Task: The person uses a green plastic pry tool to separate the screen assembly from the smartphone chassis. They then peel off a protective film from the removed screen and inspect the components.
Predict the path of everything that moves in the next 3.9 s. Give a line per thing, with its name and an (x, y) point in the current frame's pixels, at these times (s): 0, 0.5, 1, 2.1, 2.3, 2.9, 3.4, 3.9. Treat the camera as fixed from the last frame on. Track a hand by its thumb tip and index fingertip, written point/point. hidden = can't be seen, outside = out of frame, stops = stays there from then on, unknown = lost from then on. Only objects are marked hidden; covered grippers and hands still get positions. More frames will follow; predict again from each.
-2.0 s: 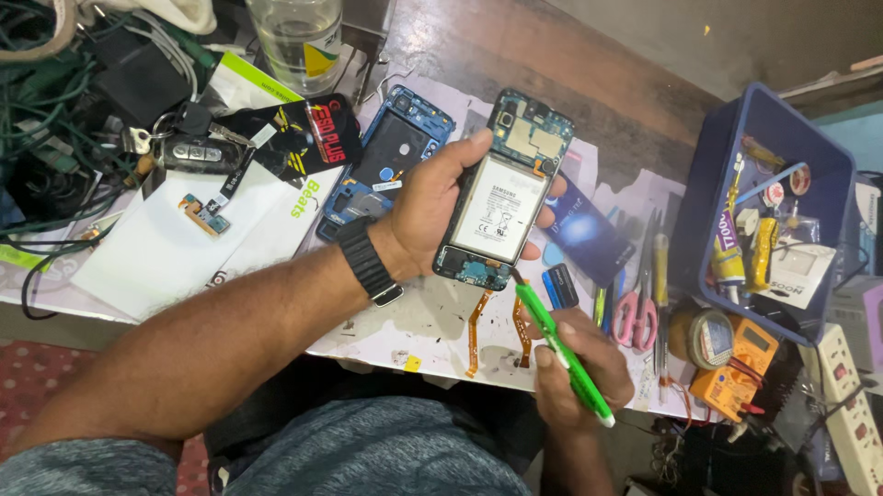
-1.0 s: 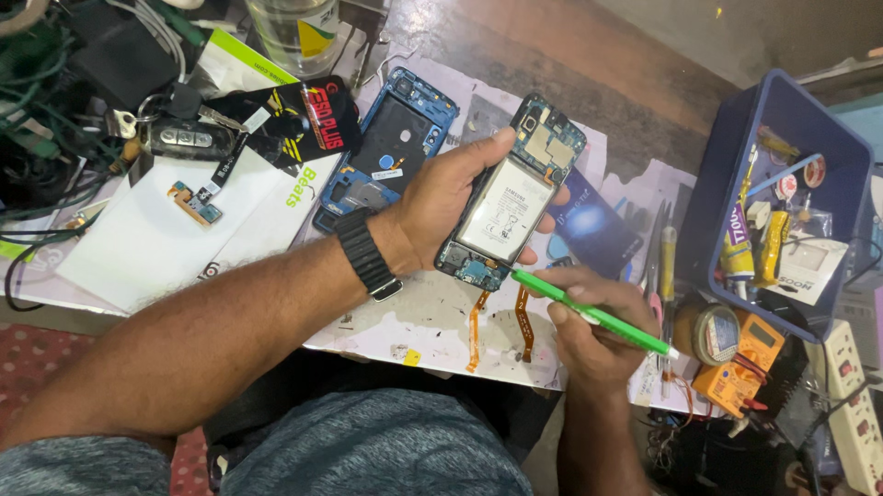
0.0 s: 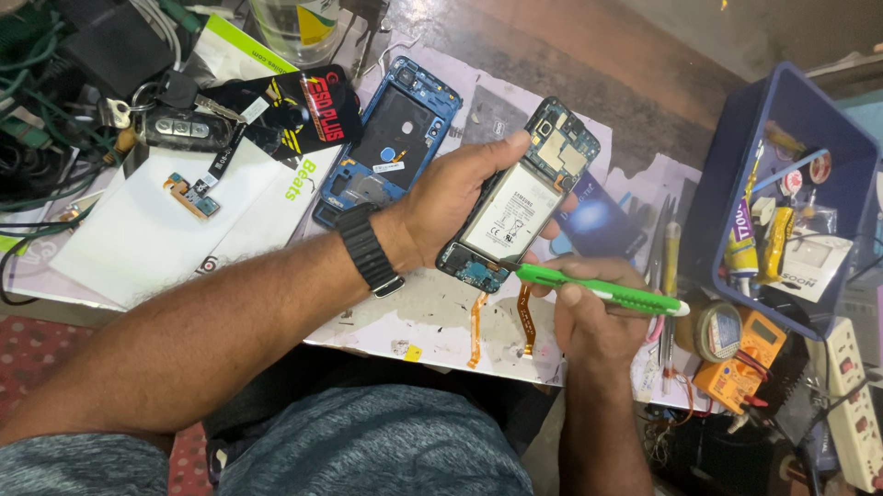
opened smartphone with screen and exposed battery: (517, 194) (518, 197) (518, 201) (517, 205) (516, 208) (518, 211) stops
left hand: (514, 132)/(568, 168) (515, 134)/(567, 173) (520, 140)/(564, 183) (516, 143)/(564, 180) (519, 144)/(567, 183) (525, 149)/(567, 188) (524, 155)/(564, 195) (526, 155)/(564, 197)
right hand: (572, 289)/(575, 268) (568, 297)/(575, 274) (568, 285)/(569, 263) (557, 299)/(566, 275) (559, 294)/(559, 269) (559, 287)/(556, 265) (558, 286)/(555, 265) (555, 297)/(554, 273)

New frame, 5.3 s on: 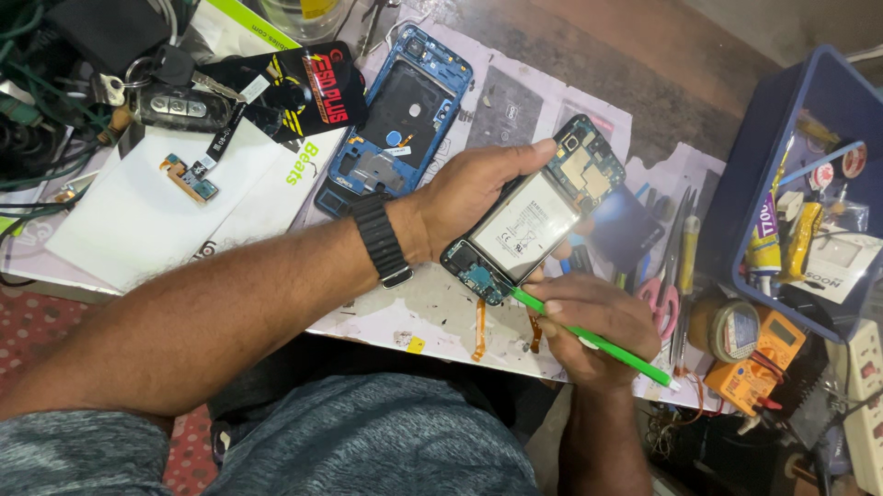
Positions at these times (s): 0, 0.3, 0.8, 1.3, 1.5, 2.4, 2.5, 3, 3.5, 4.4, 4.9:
opened smartphone with screen and exposed battery: (533, 209) (533, 206) (530, 197) (539, 191) (533, 182) (545, 157) (549, 157) (551, 159) (548, 160) (547, 165) (552, 196)
green plastic pry tool: (593, 338) (608, 335) (739, 368) (660, 297) (677, 308) stops
left hand: (546, 142)/(584, 190) (541, 138)/(585, 184) (537, 129)/(585, 168) (537, 117)/(600, 160) (528, 110)/(592, 152) (541, 124)/(574, 120) (545, 125)/(576, 120) (538, 133)/(570, 110) (530, 126)/(572, 106) (533, 131)/(574, 115) (552, 178)/(578, 137)
right hand: (534, 314)/(550, 306) (565, 320)/(573, 302) (664, 349)/(693, 317) (640, 304)/(688, 280) (607, 300)/(648, 266) (487, 252)/(555, 211) (495, 256)/(564, 214) (495, 262)/(559, 227) (495, 263)/(555, 233) (536, 260)/(553, 233) (522, 280)/(560, 247)

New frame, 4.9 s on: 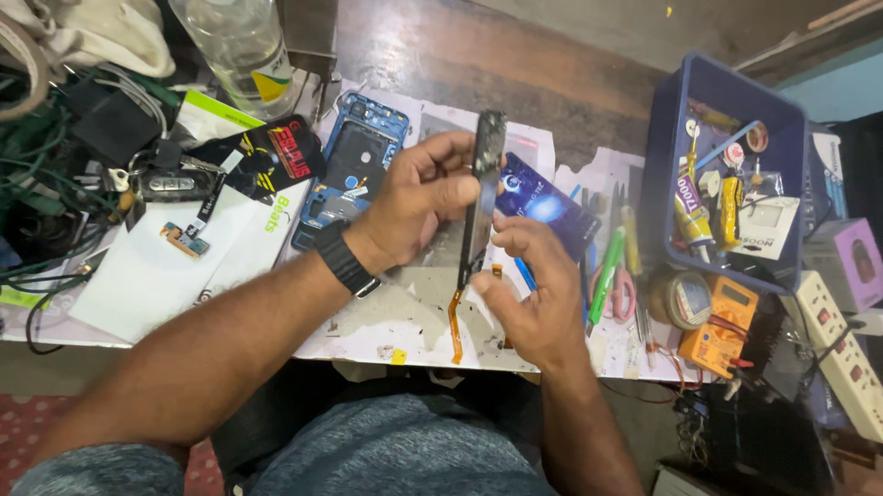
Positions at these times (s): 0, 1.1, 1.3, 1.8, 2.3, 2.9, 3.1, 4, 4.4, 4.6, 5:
opened smartphone with screen and exposed battery: (481, 201) (514, 238) (509, 238) (505, 242) (504, 242) (512, 231) (515, 232) (530, 224) (541, 220) (543, 221) (542, 209)
left hand: (472, 186)/(493, 152) (507, 289)/(533, 172) (507, 280)/(533, 154) (500, 280)/(530, 150) (501, 280)/(525, 146) (496, 285)/(519, 153) (495, 287)/(526, 151) (498, 289)/(526, 159) (495, 291)/(528, 167) (500, 293)/(529, 164) (506, 287)/(524, 157)
right hand: (476, 277)/(499, 241) (524, 275)/(554, 194) (517, 273)/(546, 191) (514, 279)/(544, 189) (521, 277)/(553, 187) (524, 273)/(554, 185) (529, 267)/(559, 182) (529, 255)/(574, 184) (549, 249)/(596, 171) (558, 241)/(600, 168) (530, 241)/(588, 141)

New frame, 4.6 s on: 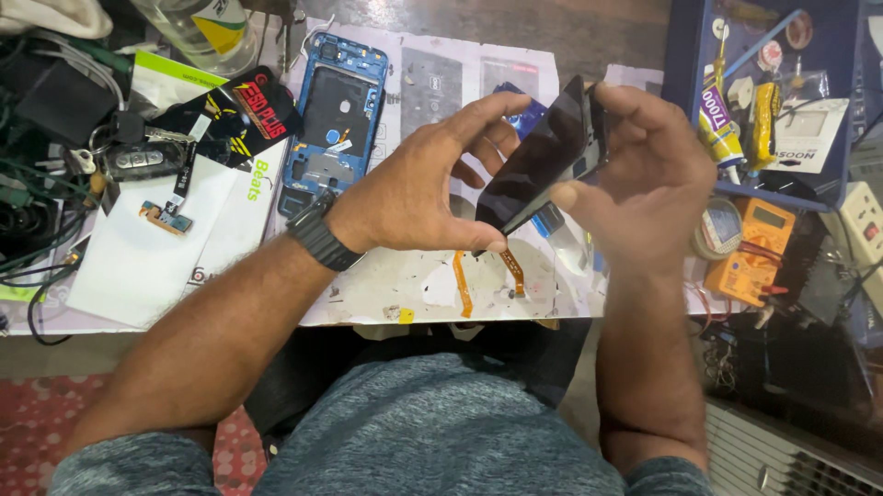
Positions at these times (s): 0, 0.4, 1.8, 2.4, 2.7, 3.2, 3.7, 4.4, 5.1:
opened smartphone with screen and exposed battery: (542, 164) (539, 150) (547, 147) (526, 135) (514, 123) (496, 112) (477, 98) (486, 103) (483, 118)
blue printed plastic card: (538, 132) (538, 132) (538, 132) (538, 132) (538, 132) (555, 147) (639, 143) (527, 176) (517, 154)
left hand: (498, 249)/(523, 96) (504, 242)/(517, 87) (509, 238)/(524, 100) (505, 221)/(514, 94) (501, 206)/(518, 106) (494, 191)/(492, 97) (483, 178)/(473, 82) (496, 183)/(470, 69) (483, 183)/(461, 40)
right hand: (560, 187)/(609, 92) (527, 190)/(592, 59) (536, 175)/(600, 43) (518, 165)/(581, 33) (650, 199)/(672, 160) (599, 190)/(620, 152) (616, 191)/(634, 159) (541, 210)/(538, 173) (515, 165)/(529, 132)

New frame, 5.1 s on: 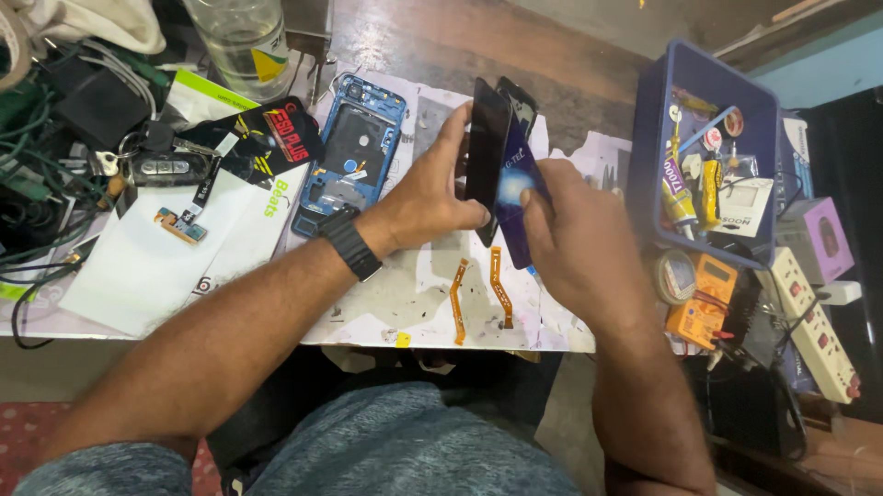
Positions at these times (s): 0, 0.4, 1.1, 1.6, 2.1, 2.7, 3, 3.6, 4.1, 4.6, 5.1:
opened smartphone with screen and exposed battery: (491, 158) (471, 165) (469, 181) (468, 182) (469, 181) stops
blue printed plastic card: (519, 190) (496, 202) (484, 225) (481, 239) (476, 239) (481, 249) (492, 258) (490, 256) (487, 252) (486, 248) (509, 260)
left hand: (488, 213)/(477, 96) (504, 171)/(467, 111) (490, 153)/(453, 108) (490, 150)/(451, 111) (488, 147)/(441, 105) (489, 144)/(441, 105) (489, 144)/(439, 106) (490, 141)/(440, 104) stops
right hand: (523, 196)/(535, 171) (501, 211)/(508, 186) (507, 243)/(508, 219) (513, 253)/(510, 228) (517, 251)/(507, 226) (522, 264)/(513, 236) (537, 273)/(527, 245) (533, 270)/(521, 246) (528, 265)/(519, 240) (525, 264)/(515, 237) (546, 286)/(538, 257)

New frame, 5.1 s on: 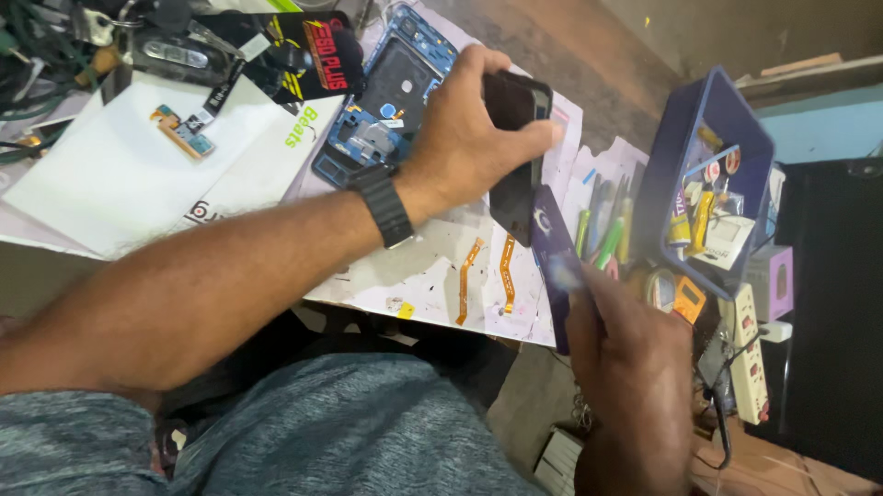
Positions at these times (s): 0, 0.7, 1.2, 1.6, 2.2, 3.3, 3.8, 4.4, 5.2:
opened smartphone with screen and exposed battery: (516, 158) (536, 173) (539, 187) (531, 195) (563, 175) (592, 234) (594, 233) (558, 243) (571, 254)
blue printed plastic card: (561, 266) (640, 281) (609, 230) (621, 229) stops
left hand: (553, 132)/(504, 65) (551, 162)/(551, 81) (550, 151)/(564, 88) (552, 197)/(569, 110) (571, 233)/(605, 123) (568, 249)/(637, 251) (522, 266)/(655, 202) (572, 260)/(596, 146) (560, 291)/(626, 165)
right hand: (577, 296)/(576, 265) (624, 318)/(655, 282) (597, 250)/(626, 221) (499, 297)/(535, 227) (513, 254)/(571, 188) (615, 269)/(570, 235) (618, 294)/(582, 224) (522, 320)/(558, 234) (517, 326)/(590, 246)

